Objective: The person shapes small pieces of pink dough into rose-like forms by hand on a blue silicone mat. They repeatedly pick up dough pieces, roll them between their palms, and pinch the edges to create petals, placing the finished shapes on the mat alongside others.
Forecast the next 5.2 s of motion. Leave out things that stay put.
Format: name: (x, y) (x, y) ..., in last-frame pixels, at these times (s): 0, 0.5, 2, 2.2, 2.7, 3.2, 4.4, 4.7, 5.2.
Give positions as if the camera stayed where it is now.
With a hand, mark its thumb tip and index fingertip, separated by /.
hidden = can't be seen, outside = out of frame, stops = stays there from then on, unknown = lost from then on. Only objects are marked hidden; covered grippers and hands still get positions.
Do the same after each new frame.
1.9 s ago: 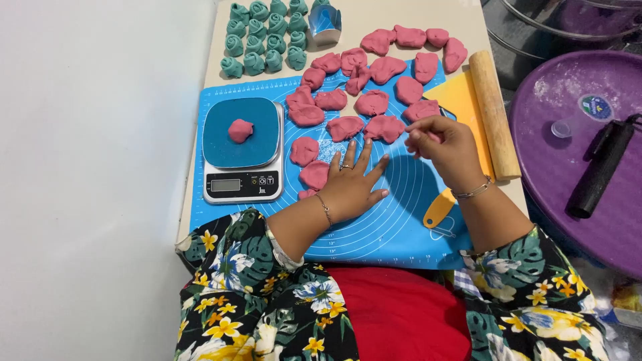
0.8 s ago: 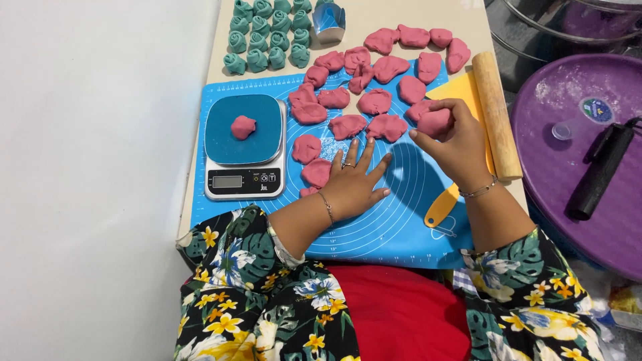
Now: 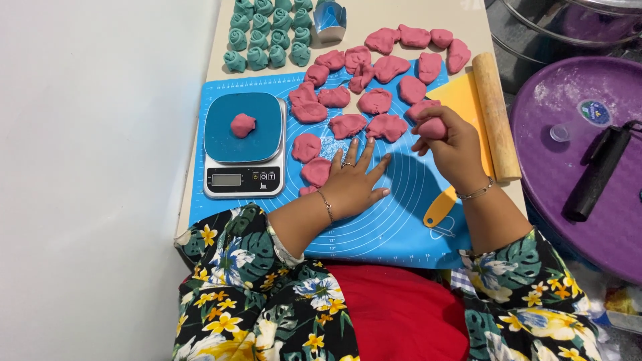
pink dough ball: (432, 128) (431, 132) (457, 135) (441, 128) (433, 123) (441, 132) (447, 126) (449, 125) (463, 128)
right hand: (429, 134)/(419, 119) (406, 132)/(418, 129) (435, 118)/(439, 147) (424, 140)/(452, 99) (426, 123)/(429, 96) (421, 125)/(422, 121) (458, 109)/(453, 151) (421, 129)/(438, 110) (440, 116)/(433, 134)

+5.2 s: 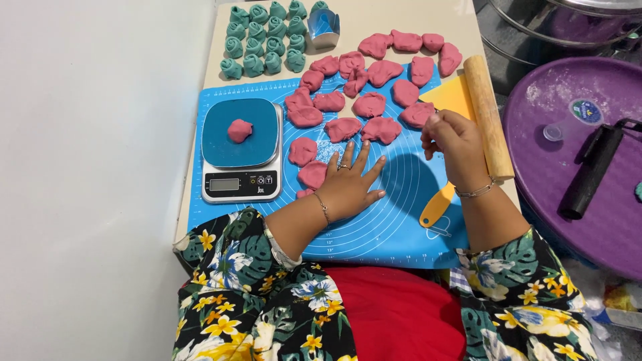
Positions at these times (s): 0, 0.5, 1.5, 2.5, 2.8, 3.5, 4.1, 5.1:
pink dough ball: (455, 129) (469, 131) (422, 130) (443, 121) (422, 120) (433, 135) (435, 126) (429, 123)
right hand: (432, 117)/(426, 135) (447, 104)/(447, 140) (399, 141)/(405, 119) (431, 121)/(430, 108) (417, 139)/(421, 104) (409, 141)/(407, 134) (413, 131)/(422, 118) (402, 131)/(415, 107)

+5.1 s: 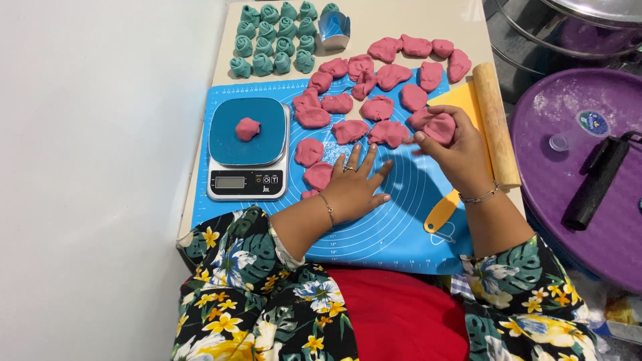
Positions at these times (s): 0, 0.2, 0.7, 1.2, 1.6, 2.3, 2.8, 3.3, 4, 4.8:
pink dough ball: (438, 128) (434, 137) (431, 144) (402, 151) (384, 157) (377, 152) (377, 164) (387, 151) (368, 157) (381, 180)
left hand: (389, 194)/(389, 163) (388, 194)/(388, 163) (388, 194)/(387, 163) (392, 161)/(393, 138) (379, 157)/(387, 142) (391, 158)/(385, 142) (383, 162)/(393, 158) (396, 169)/(391, 122) (392, 155)/(390, 145) (378, 150)/(388, 144)
right hand: (411, 135)/(425, 112) (421, 130)/(414, 126) (446, 126)/(422, 138) (399, 171)/(394, 125) (385, 182)/(386, 128) (403, 158)/(393, 152) (402, 160)/(392, 155) (409, 163)/(400, 155) (400, 163)/(392, 154) (417, 144)/(405, 139)

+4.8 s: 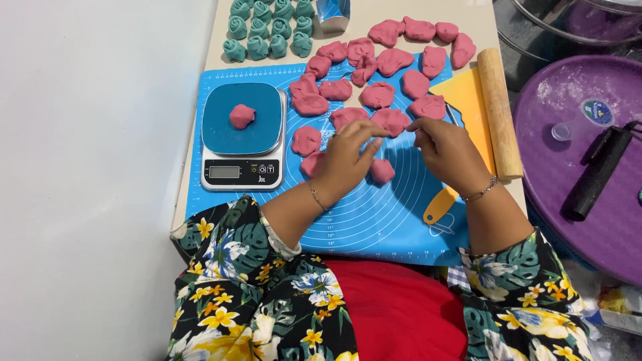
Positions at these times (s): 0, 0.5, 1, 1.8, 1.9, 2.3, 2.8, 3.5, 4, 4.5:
pink dough ball: (382, 170) hidden hidden hidden hidden (369, 164) (368, 165) (367, 166) (384, 182) hidden
left hand: (380, 139)/(390, 134) (357, 152)/(359, 136) (353, 160)/(353, 159) (346, 216)/(349, 159) (347, 214)/(352, 155) (347, 215)/(352, 156) (347, 216)/(353, 156) (348, 214)/(352, 157) (348, 215)/(353, 156) (348, 213)/(346, 163)
right hand: (421, 134)/(408, 128) (380, 180)/(364, 161) (381, 179)/(361, 162) (377, 176)/(355, 168) (382, 183)/(364, 173) (369, 187)/(354, 145) (373, 182)/(358, 177) (374, 179)/(355, 168) (375, 167)/(369, 159) (359, 194)/(341, 163)

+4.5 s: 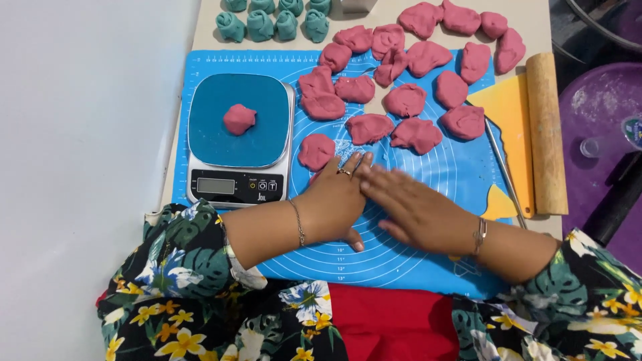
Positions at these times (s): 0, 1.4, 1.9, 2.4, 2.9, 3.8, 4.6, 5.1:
pink dough ball: hidden (401, 177) hidden hidden hidden hidden (379, 164) (384, 192)
left hand: (365, 246)/(364, 182) (354, 244)/(354, 163) (358, 241)/(350, 170) (358, 240)/(350, 169) (353, 242)/(349, 163) (356, 243)/(347, 151) (356, 245)/(348, 152) (352, 247)/(348, 153)
right hand: (378, 223)/(361, 186) (382, 194)/(370, 171) (374, 198)/(353, 171) (369, 196)/(349, 170) (386, 198)/(353, 179) (383, 203)/(363, 181) (389, 186)/(377, 176) (384, 199)/(369, 178)

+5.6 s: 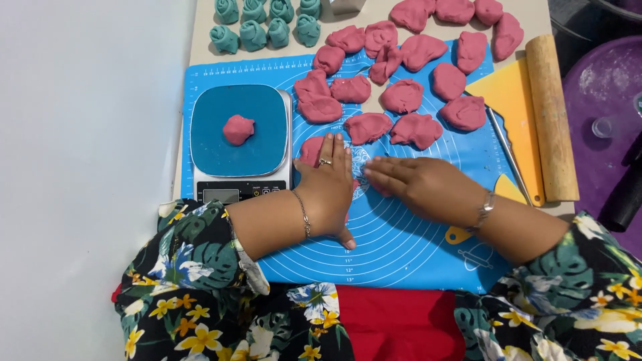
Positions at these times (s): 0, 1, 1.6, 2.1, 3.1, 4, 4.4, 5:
right hand: (393, 195)/(372, 171) (409, 171)/(393, 149) (379, 195)/(366, 163) (387, 196)/(370, 171) (376, 195)/(373, 173) (377, 195)/(363, 161) (381, 202)/(360, 186) (382, 186)/(370, 168)

